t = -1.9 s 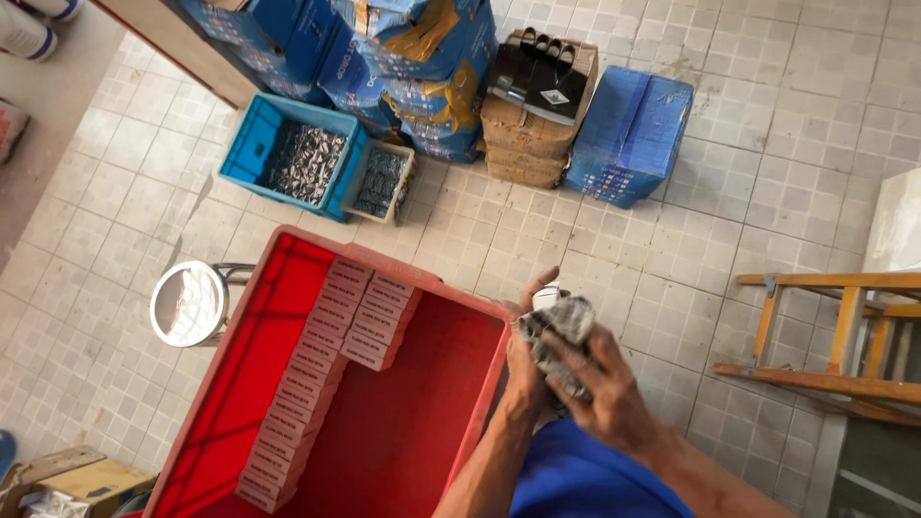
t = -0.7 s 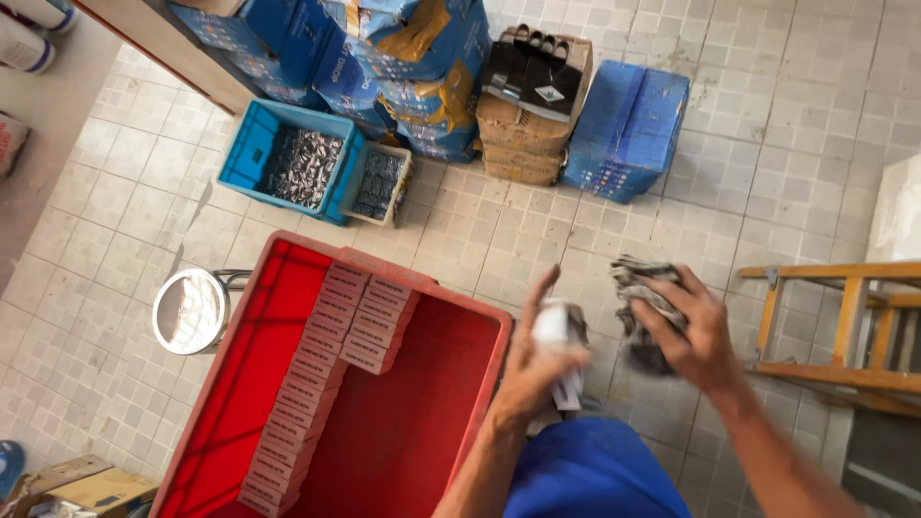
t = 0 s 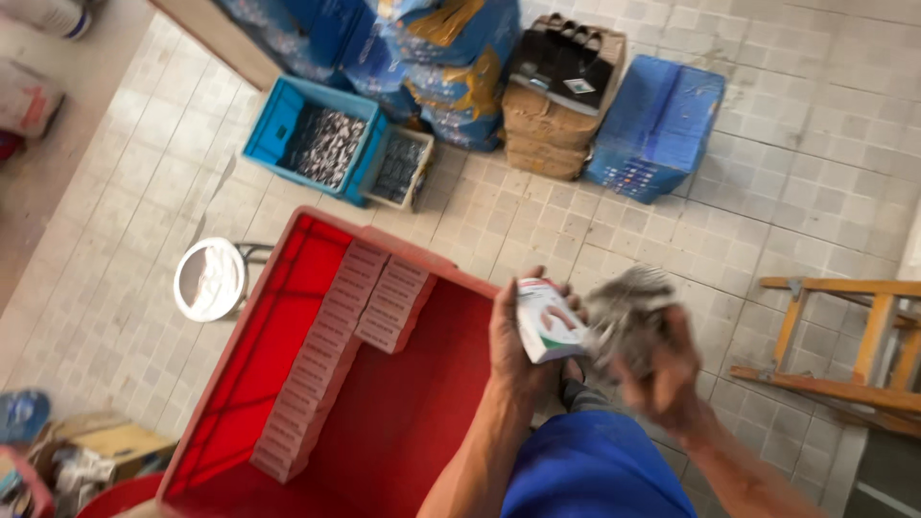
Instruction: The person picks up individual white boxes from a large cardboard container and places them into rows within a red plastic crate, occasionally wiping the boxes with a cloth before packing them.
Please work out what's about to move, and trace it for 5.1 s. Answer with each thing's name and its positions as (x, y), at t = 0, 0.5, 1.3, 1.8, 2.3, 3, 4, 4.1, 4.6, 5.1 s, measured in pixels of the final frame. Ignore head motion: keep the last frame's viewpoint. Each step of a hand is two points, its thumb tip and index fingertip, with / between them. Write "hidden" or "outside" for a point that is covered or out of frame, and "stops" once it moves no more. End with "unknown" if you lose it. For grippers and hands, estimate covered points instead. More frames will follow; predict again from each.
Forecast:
checkered cloth: (630, 319) (417, 433) (351, 515) stops
small white cable clip box: (548, 319) (317, 477) (359, 420) (384, 371) (384, 347) (378, 350) (384, 345) (383, 344) (380, 347) (374, 356)
left hand: (512, 291)/(541, 281) (247, 499)/(282, 432) (354, 420)/(370, 406) (363, 372)/(388, 374) (391, 349)/(387, 358) (376, 344)/(380, 360) (395, 343)/(395, 349) (396, 342)/(395, 349) (382, 345)/(391, 353) (389, 351)/(391, 359)
right hand: (608, 349)/(619, 330) (390, 471)/(388, 439) (365, 480)/(324, 404) (403, 392)/(404, 379) (406, 377)/(419, 369) (393, 361)/(411, 359) (410, 364)/(414, 355) (408, 362)/(412, 356) (407, 365)/(416, 359) (417, 367)/(427, 359)

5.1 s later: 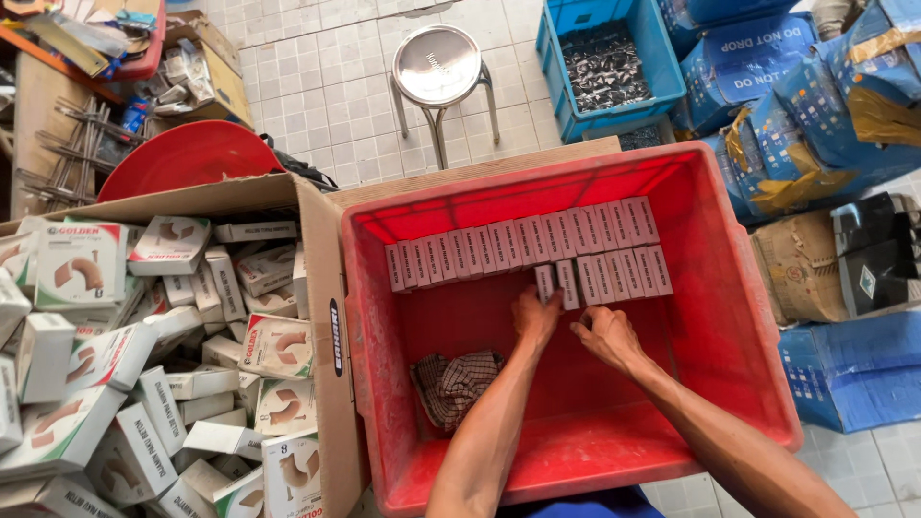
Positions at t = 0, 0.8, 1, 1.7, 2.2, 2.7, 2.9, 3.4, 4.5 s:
small white cable clip box: (544, 283) (515, 295) (509, 299) (484, 311) (496, 325) (503, 332) (510, 334) (518, 338) (527, 321)
left hand: (567, 297)/(547, 299) (506, 303)/(495, 303) (508, 307)/(502, 303) (497, 308)/(496, 288) (514, 327)/(506, 312) (505, 329)/(505, 331) (517, 333)/(511, 336) (518, 336)/(515, 332) (508, 305)/(497, 293)
right hand: (574, 335)/(579, 335) (553, 319)/(554, 314) (523, 319)/(528, 312) (486, 351)/(500, 313) (516, 331)/(517, 326) (516, 340)/(517, 330) (523, 340)/(522, 330) (528, 350)/(524, 334) (549, 351)/(549, 338)

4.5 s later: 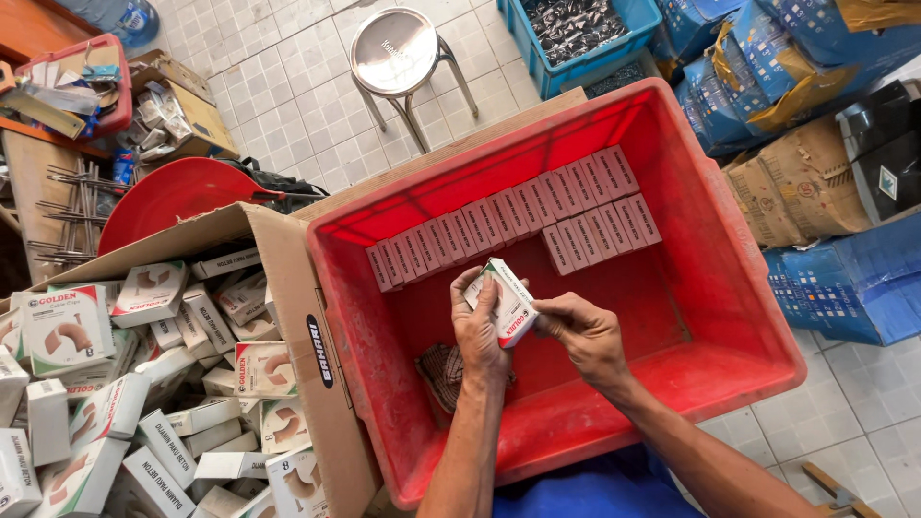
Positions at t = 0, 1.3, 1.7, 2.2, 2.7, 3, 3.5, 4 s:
small white cable clip box: (502, 301) (543, 257) stops
small white cable clip box: (166, 366) (166, 366) (166, 366) (166, 366) (166, 366) (174, 358) (361, 438) (418, 483)
left hand: (490, 286)/(479, 276) (549, 261)/(507, 243) (546, 254)/(532, 254) (465, 279)/(482, 295) outside outside (309, 471)/(295, 409) outside/(360, 452)
right hand: (536, 324)/(535, 311) (553, 274)/(553, 276) (573, 291)/(572, 295) (487, 278)/(481, 270) (188, 408)/(127, 416) (190, 376)/(158, 372) (436, 426)/(418, 399) (453, 394)/(459, 394)

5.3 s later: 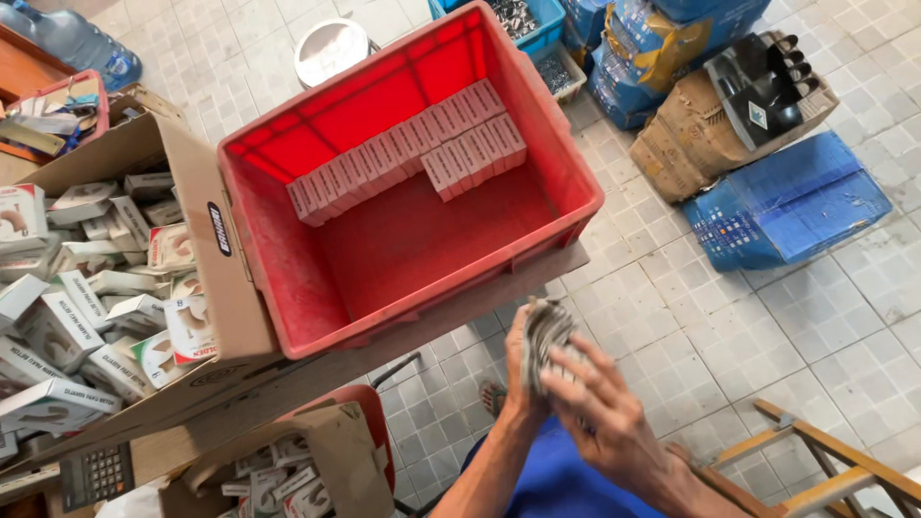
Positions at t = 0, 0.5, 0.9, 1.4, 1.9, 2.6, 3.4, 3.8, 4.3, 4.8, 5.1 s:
checkered cloth: (550, 345) (594, 335) (609, 321) (552, 310) (580, 360) (586, 349) (489, 328) (386, 306) (379, 299) stops
small white cable clip box: (530, 345) (551, 339) (569, 348) (574, 384) (563, 383) (524, 361) (498, 377) (325, 378) (320, 303) (400, 225) (405, 229)
left hand: (536, 323)/(551, 325) (574, 338)/(573, 302) (563, 344)/(570, 325) (610, 397)/(603, 348) (580, 416)/(563, 331) (515, 344)/(524, 337) (482, 356)/(495, 346) (289, 379)/(321, 357) (275, 279)/(320, 275) (347, 211)/(381, 224) (390, 212)/(384, 231)
right hand: (558, 408)/(547, 384) (605, 373)/(600, 352) (608, 331)/(603, 298) (583, 329)/(576, 305) (604, 383)/(584, 369) (595, 373)/(578, 354) (513, 347)/(494, 322) (381, 313)/(362, 295) (333, 271)/(315, 245) (417, 228)/(403, 211) (419, 234)/(413, 212)

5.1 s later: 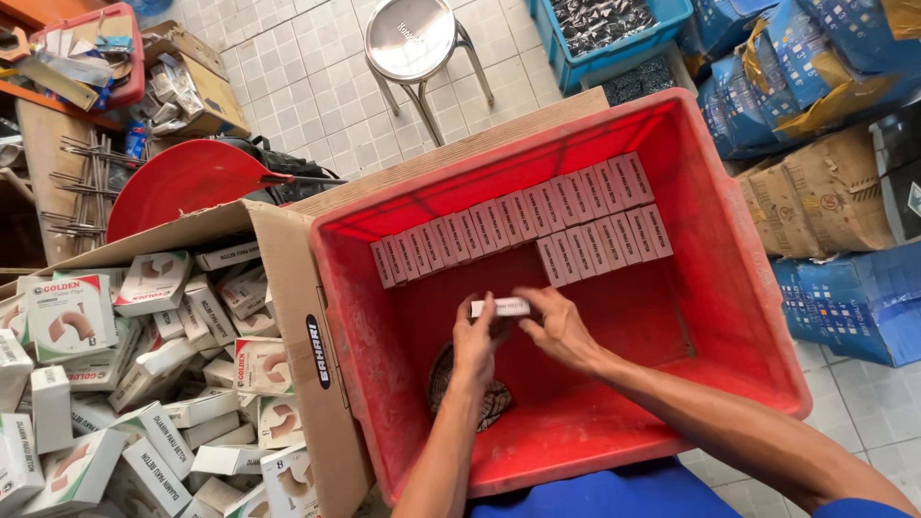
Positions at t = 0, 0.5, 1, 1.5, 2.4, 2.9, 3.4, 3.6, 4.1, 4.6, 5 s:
checkered cloth: (475, 396) (475, 396) (475, 396) (475, 396) (475, 396) (475, 396) (475, 396) (475, 396) (475, 396) (456, 474) outside
small white cable clip box: (501, 308) (530, 271) (538, 264) (535, 266) hidden hidden hidden hidden (529, 270) stops
small white cable clip box: hidden hidden hidden hidden hidden hidden (314, 282) (314, 287) (339, 476) outside outside
left hand: (493, 300)/(475, 303) (542, 276)/(516, 296) (565, 279)/(529, 277) (528, 261)/(523, 271) outside (283, 503)/outside (270, 517)/outside outside (292, 491)/(325, 424) outside/(391, 475) outside
right hand: (526, 333)/(520, 302) (553, 360)/(557, 340) (549, 341)/(556, 319) (561, 336)/(565, 322) (203, 308)/(198, 277) (155, 347)/(58, 288) (342, 303)/(318, 271) (331, 302)/(305, 274) outside/(297, 446) (459, 403)/(454, 396) outside

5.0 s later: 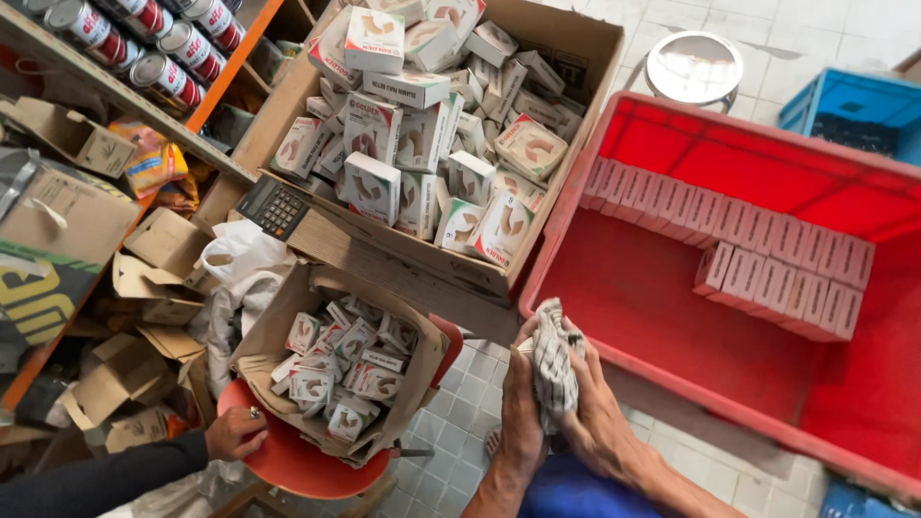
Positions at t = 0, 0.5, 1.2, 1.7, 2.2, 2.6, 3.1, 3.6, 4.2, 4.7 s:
checkered cloth: (554, 363) (559, 464) (656, 509) (696, 506) (696, 505) (710, 505) outside (731, 491) outside outside
small white cable clip box: (528, 353) (515, 430) (628, 502) outside (637, 511) outside (602, 456) outside outside outside
left hand: (517, 362)/(542, 331) (489, 414)/(522, 377) (641, 517)/(646, 480) outside/(665, 467) (641, 498)/(637, 450) (636, 484)/(662, 478) (598, 476)/(654, 479) outside/(681, 495) outside outside/(658, 490)
right hand: (557, 412)/(554, 343) outside/(565, 470) outside/(672, 499) outside/(690, 500) outside/(694, 503) outside/(699, 498) outside outside/(714, 503) outside outside

